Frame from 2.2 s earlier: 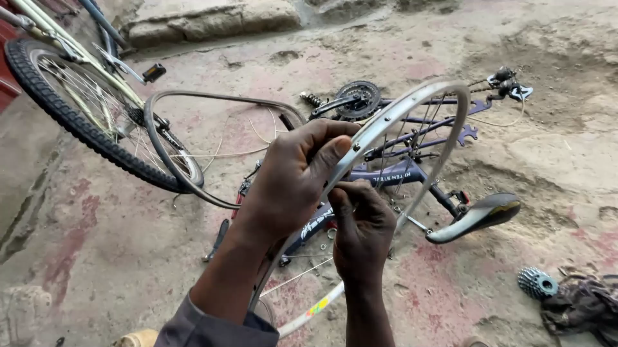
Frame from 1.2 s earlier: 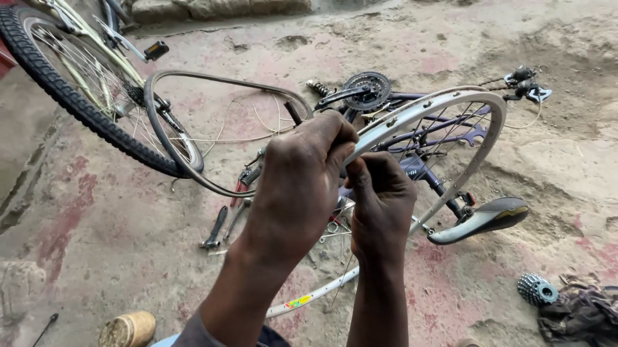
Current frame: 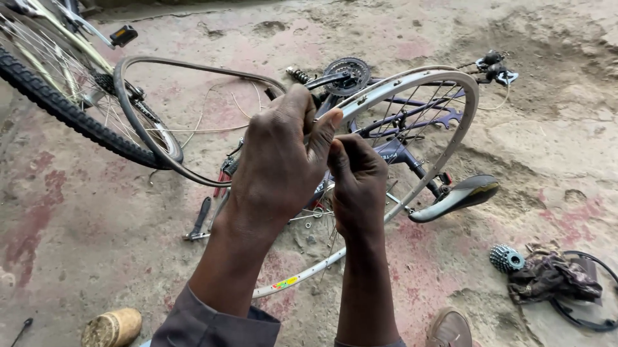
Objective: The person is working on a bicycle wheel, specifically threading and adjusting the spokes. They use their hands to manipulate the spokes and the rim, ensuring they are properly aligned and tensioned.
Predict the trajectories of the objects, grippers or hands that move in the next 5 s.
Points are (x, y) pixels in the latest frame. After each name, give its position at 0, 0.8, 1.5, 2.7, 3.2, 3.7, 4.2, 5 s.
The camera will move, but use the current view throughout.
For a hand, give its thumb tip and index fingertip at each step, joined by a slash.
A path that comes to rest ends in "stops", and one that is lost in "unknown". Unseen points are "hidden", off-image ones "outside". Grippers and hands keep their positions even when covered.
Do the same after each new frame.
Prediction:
silver bicycle wheel rim with spokes and hub: (340, 185) (347, 183) (348, 185) (350, 174) (353, 169) (354, 171) (349, 171) (354, 174)
left hand: (337, 114)/(306, 131) (325, 115)/(313, 123) (332, 110)/(310, 136) (329, 107)/(326, 116) (326, 106)/(300, 134) (319, 116)/(318, 113) (318, 99)/(303, 125) (330, 116)/(317, 137)

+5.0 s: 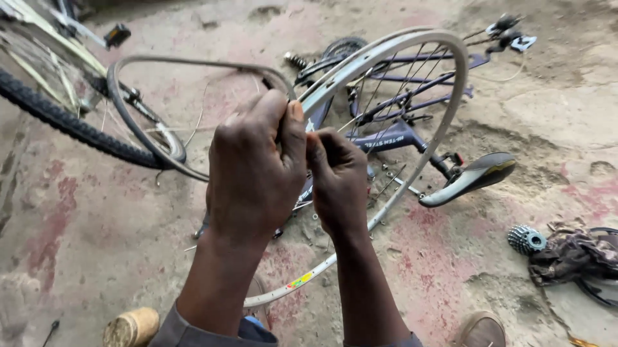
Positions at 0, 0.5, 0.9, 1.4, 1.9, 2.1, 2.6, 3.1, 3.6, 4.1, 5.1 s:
silver bicycle wheel rim with spokes and hub: (328, 170) (354, 163) (340, 160) (320, 166) (343, 159) (344, 157) (343, 167) (329, 175) (324, 182) (334, 179) (331, 176)
left hand: (292, 110)/(280, 134) (306, 103)/(286, 126) (300, 99)/(287, 122) (302, 85)/(286, 101) (315, 88)/(296, 107) (317, 82)/(296, 103) (326, 80)/(307, 103) (292, 112)/(293, 123) (302, 103)/(290, 124) (311, 106)/(301, 108) (328, 95)/(290, 131)
right hand: (306, 139)/(296, 146) (315, 133)/(307, 135) (316, 134)/(307, 134) (317, 129)/(304, 129) (319, 131)/(311, 131) (322, 130)/(313, 129) (325, 136)/(313, 135) (303, 144)/(297, 141) (311, 145)/(305, 144) (320, 143)/(314, 144) (311, 145)/(305, 145)

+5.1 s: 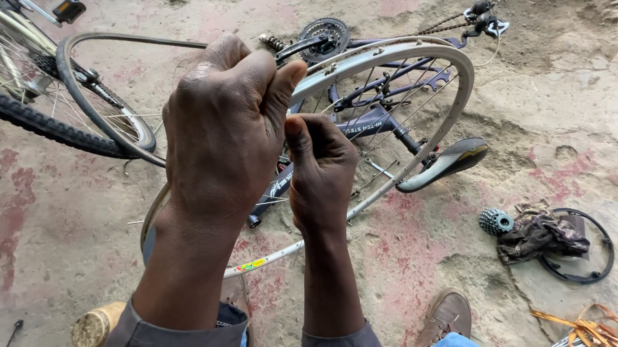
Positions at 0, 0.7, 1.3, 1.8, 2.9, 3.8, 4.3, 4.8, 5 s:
silver bicycle wheel rim with spokes and hub: (309, 160) (308, 160) (315, 161) (317, 160) (307, 161) (274, 161) (275, 150) (300, 136) (309, 133)
left hand: (303, 62)/(259, 107) (292, 58)/(255, 111) (278, 89)/(275, 84) (282, 71)/(273, 86) (265, 63)/(254, 90) (248, 59)/(231, 67) (237, 61)/(227, 67) (251, 69)/(235, 77) (253, 71)/(236, 82)
right hand: (286, 125)/(279, 125) (284, 124)/(279, 121) (291, 114)/(285, 115) (287, 113)/(281, 116) (285, 116)/(273, 119) (370, 127)/(356, 134) (329, 200)/(322, 194) (308, 189)/(313, 196) (308, 186)/(312, 194)

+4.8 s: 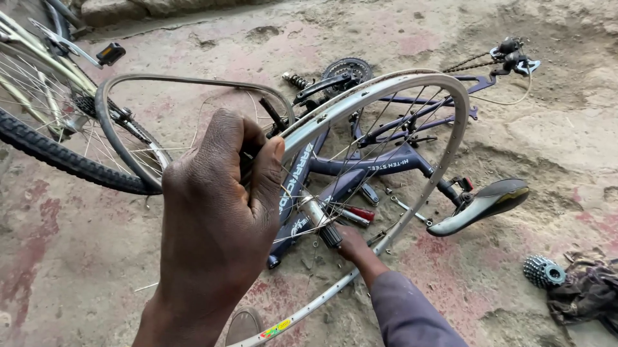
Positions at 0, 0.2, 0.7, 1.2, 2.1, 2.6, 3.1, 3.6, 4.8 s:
silver bicycle wheel rim with spokes and hub: (323, 214) (333, 212) (301, 224) (306, 254) (349, 231) (345, 238) (334, 232) (355, 255) (362, 223)
small round metal spoke wrench: hidden hidden hidden (443, 228) (325, 191) (318, 203) (320, 203) (322, 206) (408, 232)
left hand: (275, 146)/(258, 157) (276, 150)/(259, 163) (272, 139)/(262, 149) (295, 171)/(303, 160) (312, 163)/(308, 148) (300, 189)/(311, 170) (293, 174)/(298, 153) (299, 171)/(304, 160) (302, 183)/(316, 167)
right hand: (326, 230)/(330, 237) (325, 227)/(330, 234) (355, 245)/(352, 251) (437, 244)/(453, 237) (312, 207)/(326, 175) (304, 217)/(322, 183) (307, 219)/(316, 186) (311, 221)/(320, 189) (419, 221)/(428, 212)

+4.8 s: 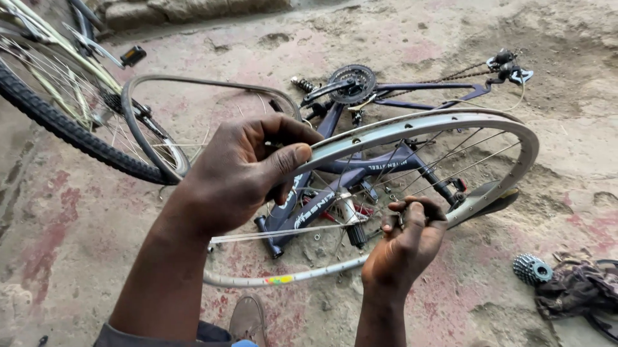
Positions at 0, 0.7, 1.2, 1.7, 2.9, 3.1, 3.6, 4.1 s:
silver bicycle wheel rim with spokes and hub: (359, 198) (332, 207) (331, 210) (333, 207) (344, 206) (347, 211) (337, 208) (338, 213)
small round metal spoke wrench: (403, 218) (339, 194) (314, 180) (318, 177) (325, 173) (326, 174) (324, 175) (321, 181)
right hand: (413, 207)/(422, 200) (318, 202)/(354, 174) (298, 187)/(329, 154) (302, 193)/(332, 158) (309, 191)/(335, 153) (311, 191)/(335, 154) (310, 192)/(337, 154) (341, 175)/(334, 168)

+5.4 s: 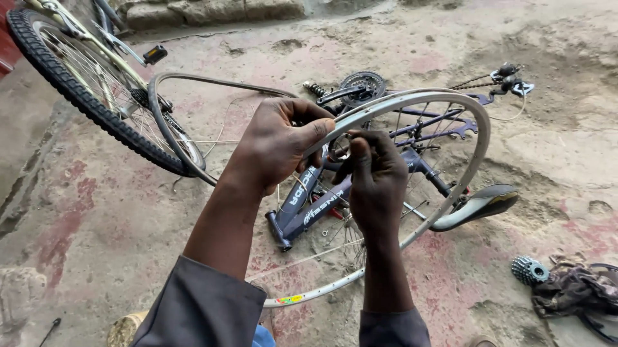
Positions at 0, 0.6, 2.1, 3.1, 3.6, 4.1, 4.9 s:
silver bicycle wheel rim with spokes and hub: (352, 199) (344, 201) (356, 199) (355, 198) (358, 192) (362, 195) (366, 201)
small round metal spoke wrench: (341, 147) (337, 147) (341, 150) (344, 149) (350, 152) (353, 154) (350, 157)
left hand: (330, 124)/(334, 124) (328, 124)/(336, 126) (337, 120)/(344, 127) (335, 121)/(342, 126) (350, 132)/(351, 123) (351, 132)/(348, 118) (344, 128)/(346, 136)
right hand: (355, 138)/(345, 132) (347, 143)/(334, 148) (329, 159)/(348, 141) (318, 164)/(334, 145) (355, 159)/(353, 132) (363, 155)/(348, 140) (329, 166)/(361, 136)

